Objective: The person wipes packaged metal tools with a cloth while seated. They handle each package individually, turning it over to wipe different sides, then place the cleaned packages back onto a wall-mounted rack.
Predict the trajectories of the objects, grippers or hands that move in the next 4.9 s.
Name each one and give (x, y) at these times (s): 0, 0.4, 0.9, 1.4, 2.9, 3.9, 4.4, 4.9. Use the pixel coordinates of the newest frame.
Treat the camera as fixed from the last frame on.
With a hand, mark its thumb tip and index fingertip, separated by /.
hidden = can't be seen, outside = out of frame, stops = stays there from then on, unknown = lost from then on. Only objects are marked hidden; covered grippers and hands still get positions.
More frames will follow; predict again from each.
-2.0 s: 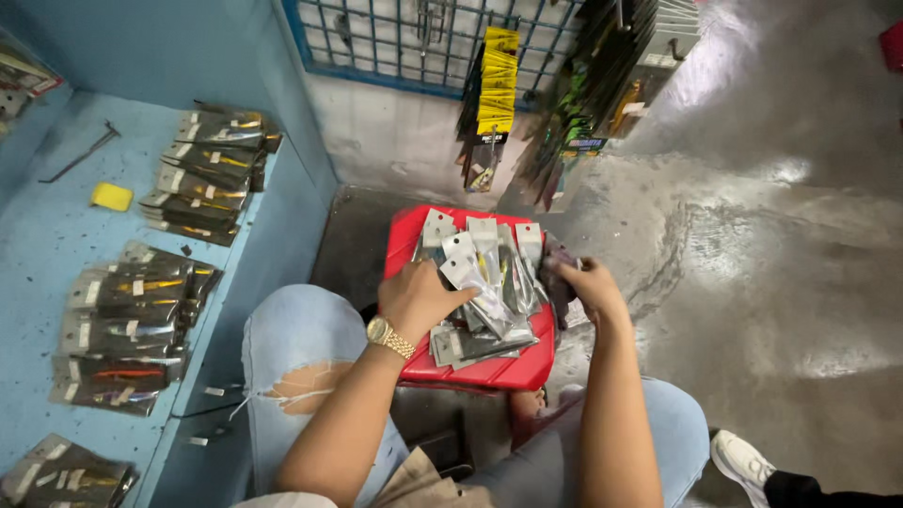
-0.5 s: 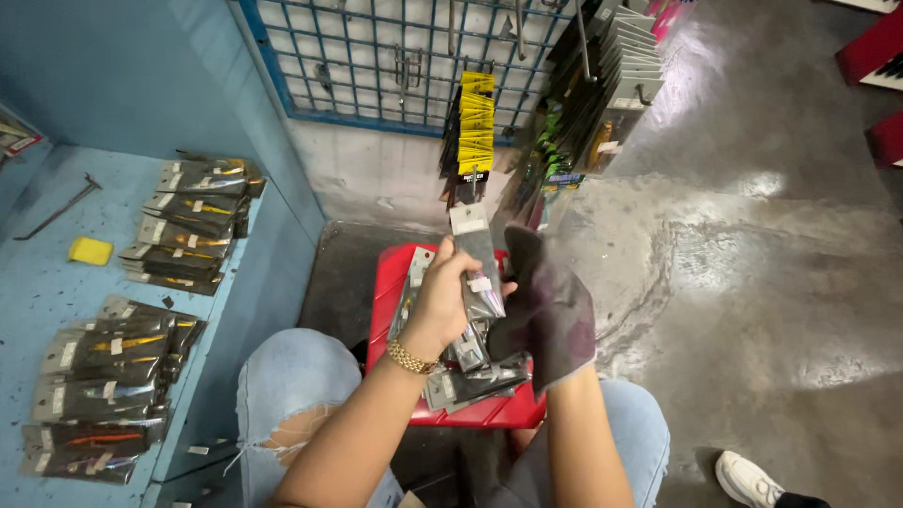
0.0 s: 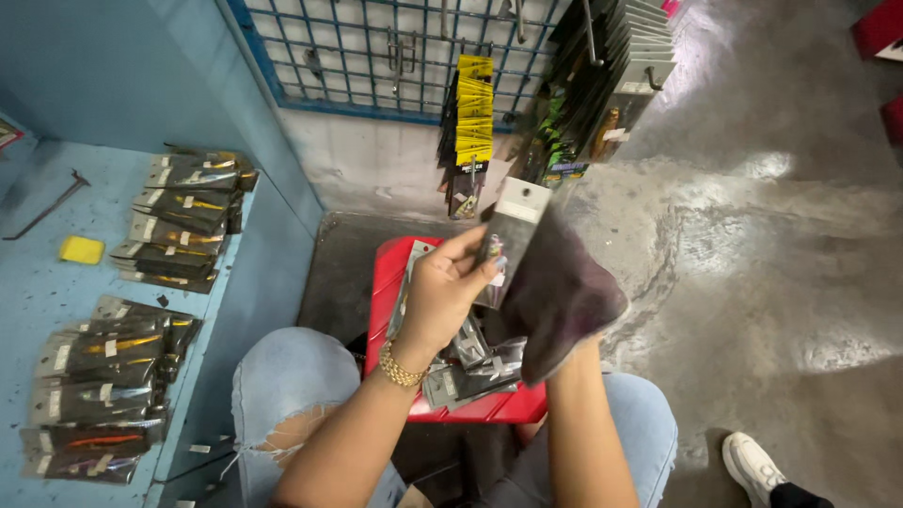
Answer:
dark grey-purple cloth: (562, 299) (575, 274) (580, 298) (578, 305) (547, 269) (573, 291) (618, 264) (573, 276)
clear packet with pink-purple metal item: (508, 243) (529, 278) (526, 287) (526, 293) (526, 309) (495, 311) (507, 282) (531, 271)
left hand: (505, 271)/(491, 231) (518, 308)/(537, 273) (514, 314)/(525, 285) (519, 315)/(527, 285) (519, 299)/(503, 279) (484, 290)/(472, 278) (493, 276)/(501, 274) (520, 289)/(512, 278)
right hand: (604, 259)/(600, 259) (596, 256)/(590, 262) (574, 253)/(573, 258) (586, 257)/(578, 254) (577, 257)/(546, 258) (568, 303)/(563, 284) (666, 266)/(680, 259) (614, 260)/(608, 239)

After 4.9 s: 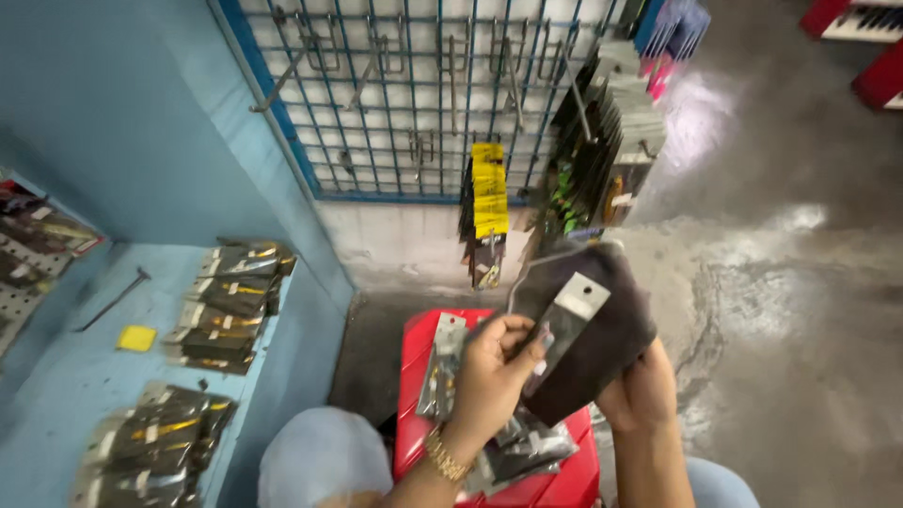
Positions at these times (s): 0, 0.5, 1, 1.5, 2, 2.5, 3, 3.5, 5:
dark grey-purple cloth: (604, 336) (581, 339) (572, 383) (563, 373) (532, 368) (573, 328) (592, 323) (558, 340) (546, 353)
clear packet with pink-purple metal item: (559, 330) (566, 340) (529, 346) (520, 319) (525, 327) (546, 349) (526, 351) (547, 344) (531, 328)
left hand: (548, 348)/(540, 338) (565, 370)/(558, 353) (550, 380)/(539, 351) (513, 345)/(502, 332) (516, 348)/(520, 319) (554, 376)/(548, 352) (538, 354)/(544, 329) (542, 387)/(557, 361) (506, 339)/(514, 317)
right hand: (643, 317)/(634, 296) (599, 348)/(617, 310) (615, 350)/(647, 298) (591, 364)/(599, 360) (543, 390)/(557, 323) (578, 344)/(604, 333) (605, 328)/(604, 312) (553, 361)/(561, 319) (509, 373)/(535, 335)

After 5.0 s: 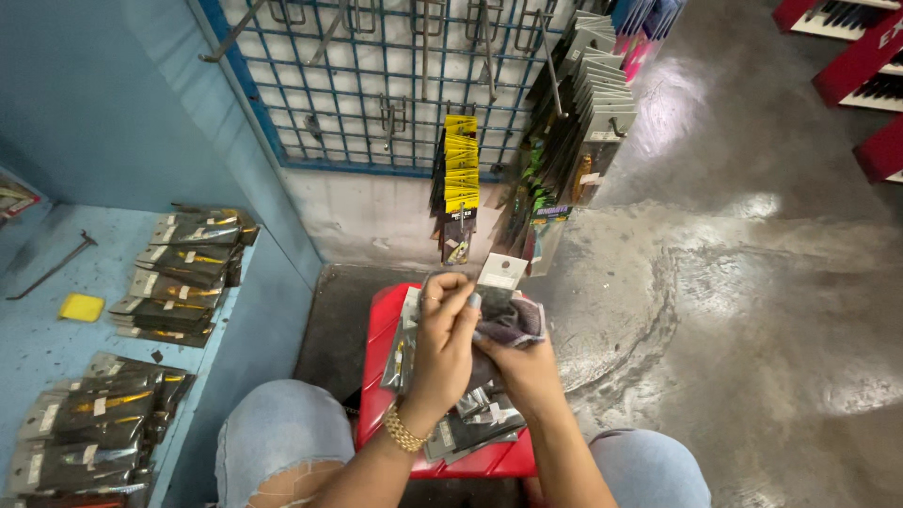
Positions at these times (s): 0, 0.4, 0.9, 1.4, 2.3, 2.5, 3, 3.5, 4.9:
dark grey-purple cloth: (508, 325) (498, 352) (494, 355) (482, 363) (537, 322) (540, 303) (510, 343) (507, 347) (518, 324)
clear packet with pink-purple metal item: (494, 299) (498, 312) (491, 312) (486, 301) (452, 290) (463, 296) (494, 303) (511, 306) (446, 311)
left hand: (468, 308)/(477, 288) (484, 314)/(487, 307) (477, 316)/(480, 309) (476, 313)/(473, 312) (437, 286)/(430, 292) (455, 296)/(448, 296) (491, 323)/(489, 323) (488, 325)/(507, 331) (447, 283)/(450, 287)
right hand: (472, 344)/(498, 307) (492, 330)/(498, 343) (489, 331)/(493, 333) (475, 344)/(486, 323) (567, 304)/(567, 295) (594, 301)/(570, 281) (512, 340)/(525, 290) (501, 332)/(520, 304) (572, 312)/(570, 297)

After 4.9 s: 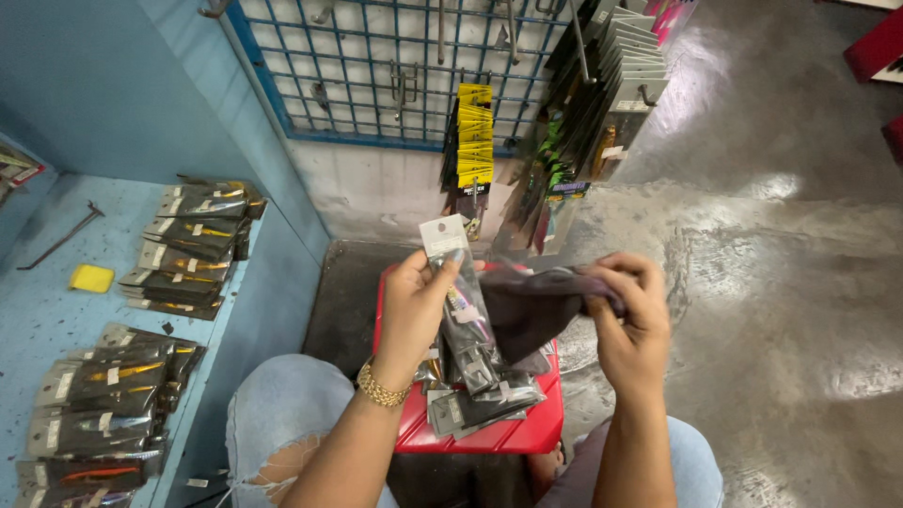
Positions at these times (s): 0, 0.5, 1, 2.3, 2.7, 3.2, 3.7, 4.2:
dark grey-purple cloth: (533, 303) (517, 328) (532, 327) (513, 306) (544, 306) (507, 349) (501, 363) (504, 360)
clear packet with pink-purple metal item: (460, 289) (520, 280) (514, 290) (454, 298) (470, 301) (511, 303) (516, 301) (520, 297)
left hand: (461, 261)/(463, 265) (501, 303)/(513, 295) (530, 316)/(520, 295) (470, 277)/(466, 261) (469, 277)/(478, 266) (501, 312)/(506, 320) (506, 301)/(516, 311) (512, 304)/(522, 311)
right hand: (591, 292)/(589, 277) (515, 317)/(550, 271) (535, 312)/(541, 292) (551, 302)/(550, 298) (563, 306)/(554, 286) (499, 332)/(521, 286) (496, 321)/(508, 298) (498, 315)/(517, 306)

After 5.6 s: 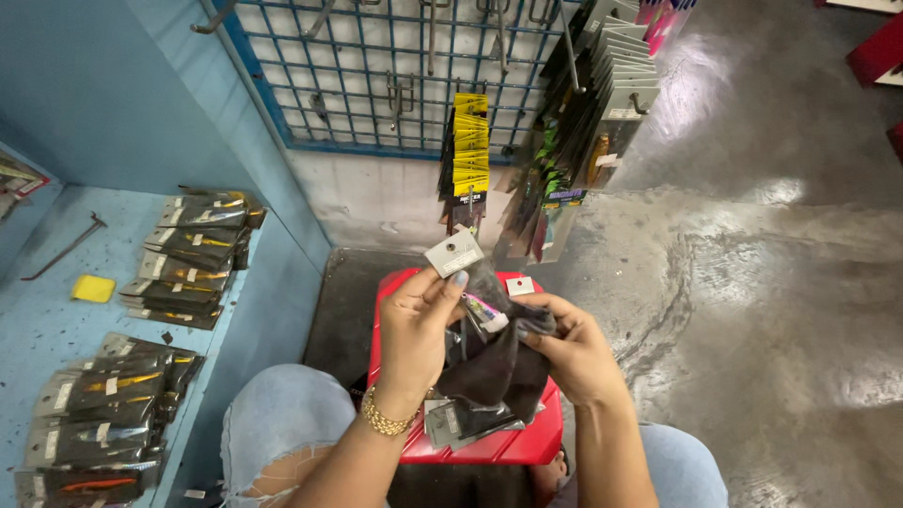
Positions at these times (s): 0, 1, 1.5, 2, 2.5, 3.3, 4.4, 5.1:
dark grey-purple cloth: (501, 360) (495, 359) (496, 362) (491, 362) (488, 371) (492, 365) (492, 371) (529, 341)
clear packet with pink-purple metal item: (476, 289) (469, 279) (476, 283) (470, 278) (470, 277) (475, 285) (481, 288) (509, 308)
left hand: (465, 281)/(465, 261) (475, 285)/(476, 269) (475, 303)/(474, 311) (484, 289)/(485, 298) (471, 292)/(472, 279) (485, 302)/(486, 289) (485, 314)/(484, 303) (512, 329)/(511, 312)
right hand: (512, 343)/(515, 309) (503, 348)/(515, 308) (493, 358)/(502, 318) (489, 356)/(505, 318) (496, 351)/(508, 316) (515, 325)/(515, 327) (509, 332)/(513, 334) (530, 335)/(550, 304)

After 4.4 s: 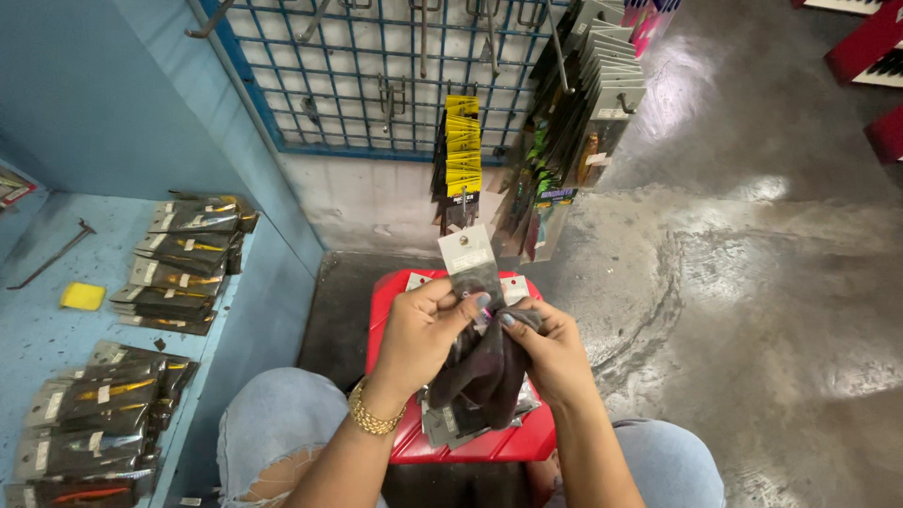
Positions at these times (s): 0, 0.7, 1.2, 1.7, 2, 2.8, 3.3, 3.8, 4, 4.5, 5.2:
dark grey-purple cloth: (488, 367) (524, 336) (522, 342) (526, 358) (523, 360) (529, 355) (525, 334) (531, 341) (530, 333) (538, 330) (572, 318)
clear packet with pink-purple metal item: (476, 285) (503, 304) (511, 307) (515, 315) (519, 316) (504, 302) (511, 330) (506, 338) (500, 339) (509, 325) (551, 302)
left hand: (480, 310)/(479, 299) (507, 324)/(506, 308) (504, 318)/(509, 295) (507, 323)/(512, 302) (510, 332)/(520, 307) (492, 312)/(495, 290) (511, 338)/(529, 319) (500, 342)/(520, 324) (496, 337)/(511, 319) (504, 336)/(515, 311) (507, 387)/(534, 305)
right hand: (504, 328)/(508, 330) (524, 330)/(543, 300) (518, 319)/(526, 291) (528, 320)/(532, 301) (523, 313)/(529, 304) (564, 298)/(552, 306) (529, 307)/(536, 302) (550, 296)/(550, 306) (523, 314)/(540, 295) (540, 299)/(555, 291) (618, 309)/(610, 303)

